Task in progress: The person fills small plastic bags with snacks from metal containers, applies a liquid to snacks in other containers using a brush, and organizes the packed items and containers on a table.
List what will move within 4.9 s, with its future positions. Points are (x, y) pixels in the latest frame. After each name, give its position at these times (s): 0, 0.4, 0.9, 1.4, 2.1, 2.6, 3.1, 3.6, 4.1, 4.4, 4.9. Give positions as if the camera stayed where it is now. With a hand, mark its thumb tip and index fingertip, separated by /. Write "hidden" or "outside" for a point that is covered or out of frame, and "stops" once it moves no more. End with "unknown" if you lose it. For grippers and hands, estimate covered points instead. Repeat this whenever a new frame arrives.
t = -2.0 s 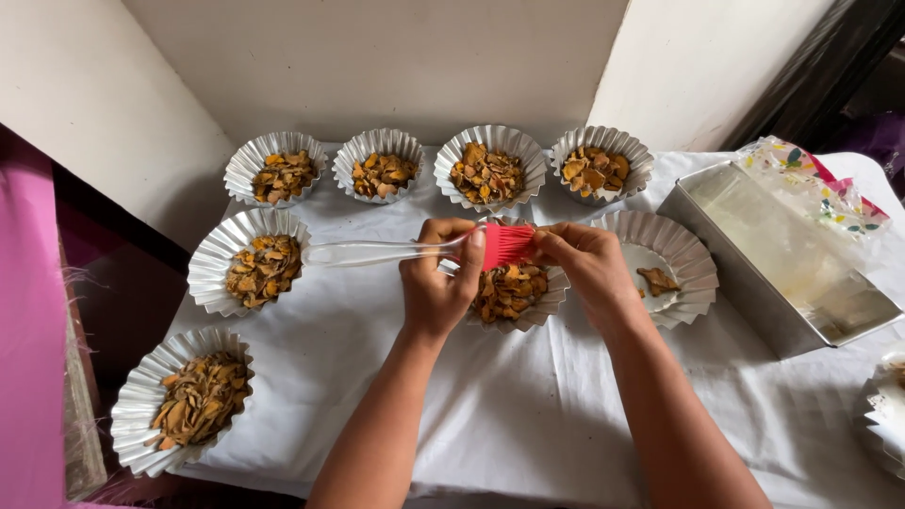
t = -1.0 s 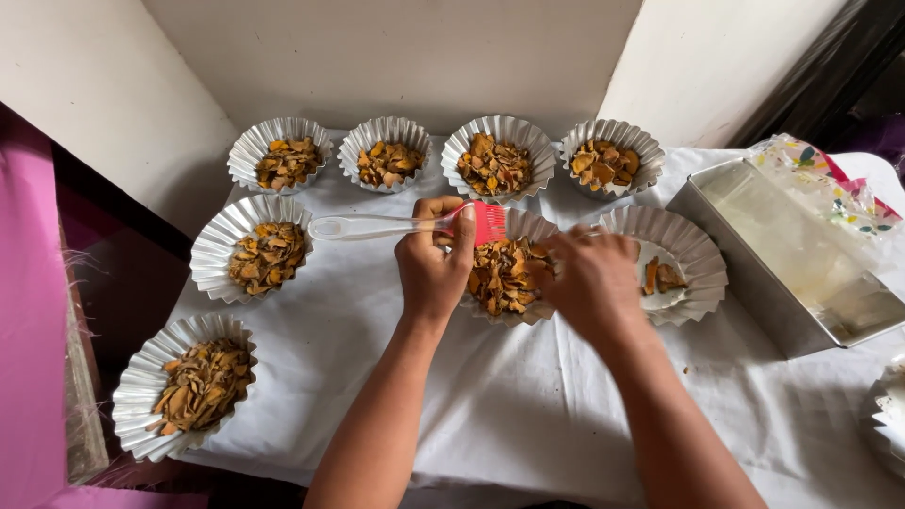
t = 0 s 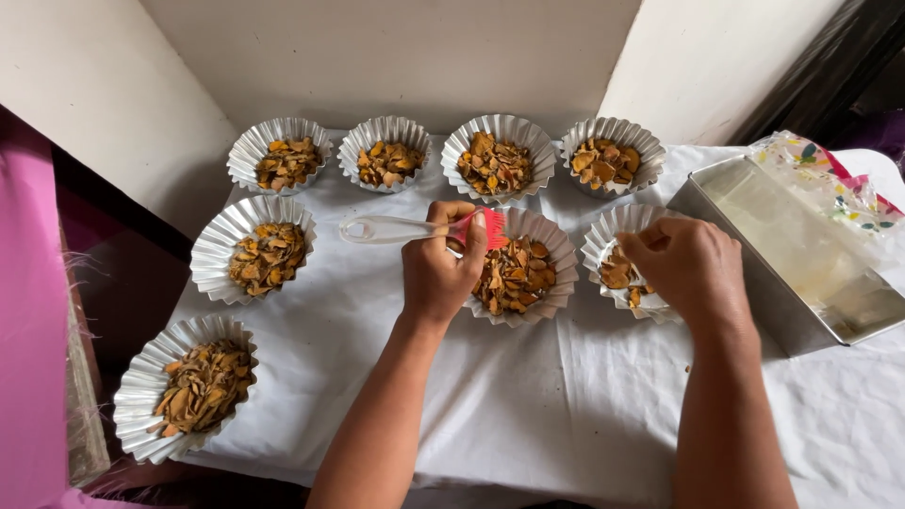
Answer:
red silicone brush with clear handle: (424, 229) (428, 230) (443, 229) (425, 225) (418, 226) (407, 228) (409, 230) (397, 227) (450, 257) (434, 241) (439, 240)
orange-brown snack chip: hidden hidden hidden hidden (539, 245) (631, 252) hidden hidden hidden hidden hidden
small brown snack chip: hidden hidden hidden hidden hidden hidden hidden (518, 247) (549, 237) (630, 239) hidden
left hand: (480, 221)/(473, 219) (481, 217)/(473, 215) (499, 232)/(490, 226) (477, 221)/(468, 216) (477, 223)/(471, 219) (470, 216)/(463, 212) (471, 211)/(462, 211) (461, 210)/(454, 207) (513, 241)/(507, 232) (491, 228)/(486, 222) (493, 226)/(488, 220)
right hand: (623, 238)/(639, 259) (533, 291)/(545, 283) (542, 256)/(539, 256) (531, 275)/(532, 264) (547, 241)/(549, 246) (626, 249)/(647, 262) (491, 296)/(489, 267) (531, 250)/(527, 241) (551, 227)/(548, 226) (643, 231)/(641, 241) (534, 292)/(540, 286)

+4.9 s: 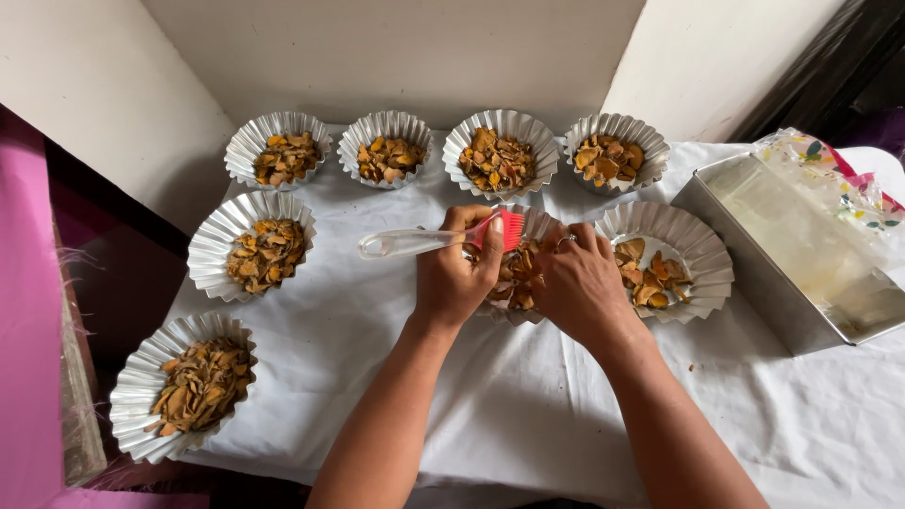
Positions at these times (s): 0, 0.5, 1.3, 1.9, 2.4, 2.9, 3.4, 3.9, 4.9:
red silicone brush with clear handle: (443, 238) (428, 282) (434, 249) (427, 244) (431, 243) (424, 239) (430, 235) (425, 223) (436, 221)
long orange snack chip: hidden (541, 235) (640, 250) (640, 266) (640, 277) (640, 277) hidden hidden hidden
left hand: (498, 223)/(492, 216) (487, 236)/(475, 222) (492, 224)/(484, 216) (486, 217)/(479, 209) (491, 219)/(483, 210) (484, 213)/(475, 205) (497, 217)/(489, 212) (480, 213)/(472, 211) (495, 219)/(489, 217)
right hand: (538, 289)/(543, 283) (548, 260)/(548, 257) (638, 270)/(671, 297) (544, 286)/(562, 271) (533, 282)/(541, 276) (515, 275)/(536, 259) (545, 221)/(549, 212) (581, 240)/(601, 223) (537, 239)/(542, 231)

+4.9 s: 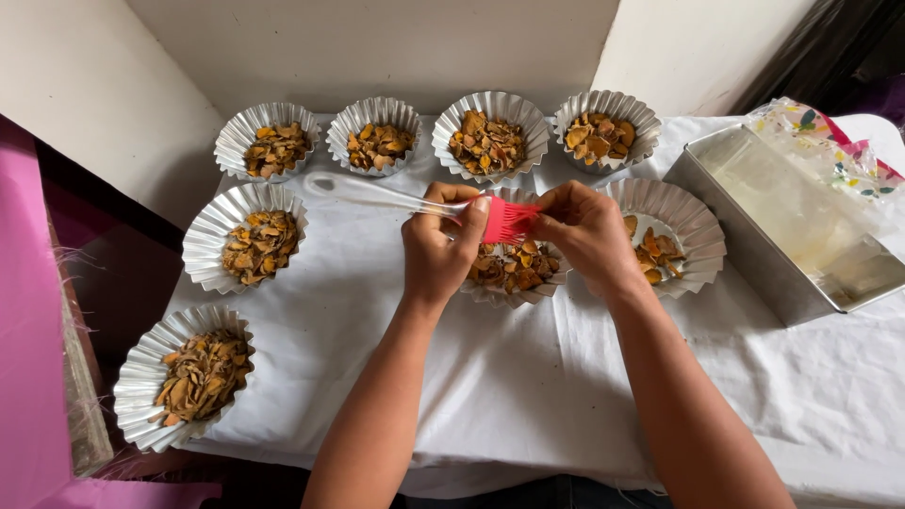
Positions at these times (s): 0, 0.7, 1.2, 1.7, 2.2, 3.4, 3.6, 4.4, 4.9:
red silicone brush with clear handle: (423, 206) (400, 201) (402, 201) (393, 204) (380, 219) (430, 206) (387, 205) (433, 210) (416, 206)
pinch of brown snack chips: hidden hidden hidden (518, 235) (527, 215) hidden hidden hidden hidden
orange-brown snack chip: hidden hidden hidden hidden hidden hidden hidden (533, 223) (616, 197)
left hand: (481, 202)/(475, 201) (459, 196)/(454, 197) (459, 194)/(453, 193) (458, 191)/(451, 188) (445, 193)/(440, 189) (493, 210)/(488, 205) (453, 187)/(446, 183) (486, 207)/(479, 206) (473, 202)/(466, 201)
right hand: (526, 222)/(530, 213) (642, 232)/(633, 219) (512, 275)/(519, 254) (514, 235)/(512, 225) (536, 200)/(528, 197) (543, 234)/(544, 226) (487, 286)/(487, 247) (532, 229)/(534, 231) (613, 210)/(612, 206)

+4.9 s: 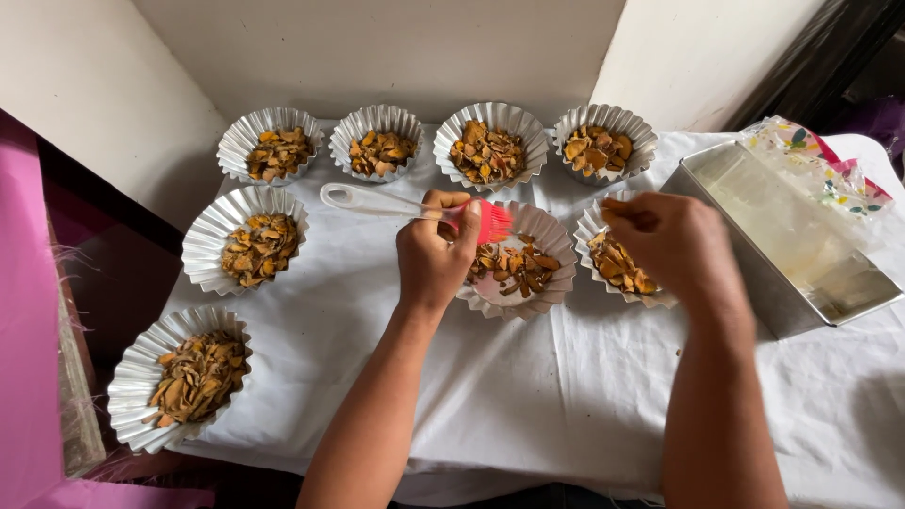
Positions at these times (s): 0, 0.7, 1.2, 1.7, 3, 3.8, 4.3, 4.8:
red silicone brush with clear handle: (419, 211) (427, 213) (407, 211) (398, 206) (386, 205) (425, 207) (406, 205) (484, 230)
pinch of brown snack chips: hidden hidden hidden hidden hidden (550, 226) (578, 219) hidden
left hand: (475, 208)/(468, 208) (482, 212)/(472, 210) (469, 202)/(465, 203) (452, 188)/(451, 191) (445, 188)/(443, 189) (487, 208)/(480, 206) (468, 197)/(466, 199) (523, 246)/(520, 245)
right hand: (612, 220)/(611, 215) (506, 279)/(510, 271) (521, 258)/(518, 246) (544, 224)/(546, 215) (508, 276)/(511, 262) (552, 223)/(546, 213) (587, 216)/(580, 202) (637, 224)/(616, 208)

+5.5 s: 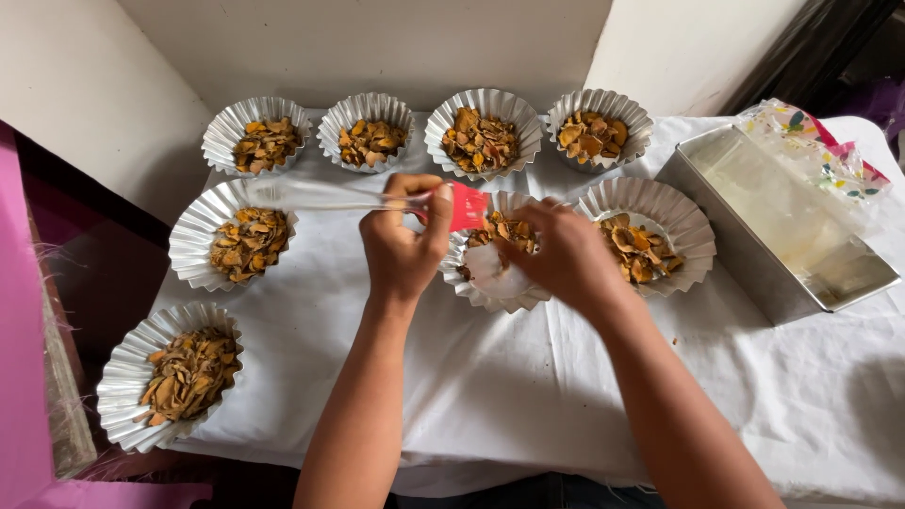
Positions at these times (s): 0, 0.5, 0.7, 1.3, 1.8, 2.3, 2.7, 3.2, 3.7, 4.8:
red silicone brush with clear handle: (371, 202) (343, 201) (345, 200) (356, 196) (363, 197) (386, 208) (399, 215) (463, 217) (464, 213) (339, 209)
pinch of small snack pieces: hidden hidden hidden hidden hidden (517, 211) (528, 220) (636, 218) hidden hidden
left hand: (444, 193)/(441, 190) (413, 174)/(412, 172) (417, 176)/(416, 176) (427, 181)/(424, 179) (433, 182)/(430, 181) (456, 190)/(454, 190) (465, 201)/(461, 199) (516, 240)/(518, 236) (497, 227)/(491, 238) (406, 175)/(406, 177)
right hand: (505, 244)/(505, 218) (488, 244)/(493, 239) (471, 253)/(471, 240) (487, 256)/(493, 252) (510, 261)/(512, 255) (512, 205)/(512, 195) (522, 208)/(515, 198) (642, 220)/(633, 218) (643, 205)/(642, 209) (484, 248)/(491, 247)

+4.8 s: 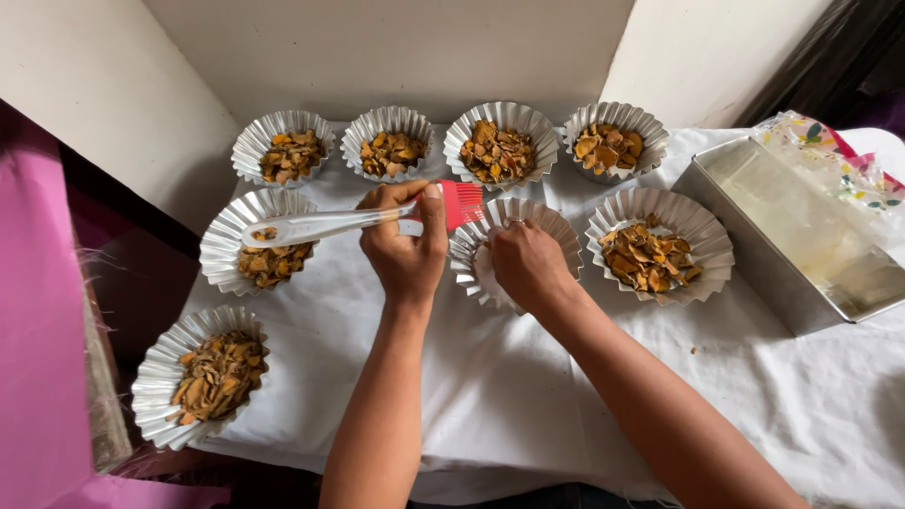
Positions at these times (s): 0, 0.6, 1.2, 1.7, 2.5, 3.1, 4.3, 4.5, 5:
red silicone brush with clear handle: (365, 218) (419, 213) (461, 214) (478, 218) (390, 207) (396, 207) (513, 240) (483, 226) (459, 211)
pinch of snack crumbs: hidden (545, 228) (647, 192) hidden hidden hidden hidden hidden hidden
left hand: (430, 185)/(429, 187) (482, 205)/(479, 205) (514, 228)/(515, 233) (508, 230)/(506, 235) (444, 192)/(440, 193) (459, 190)/(460, 191) (538, 236)/(531, 235) (517, 221)/(512, 216) (488, 230)/(473, 244)
right hand: (501, 257)/(508, 255) (538, 218)/(529, 219) (643, 193)/(641, 188) (650, 207)/(655, 207) (479, 255)/(493, 245) (523, 220)/(524, 212) (692, 222)/(675, 204) (694, 223)/(679, 203) (714, 212)/(697, 193)

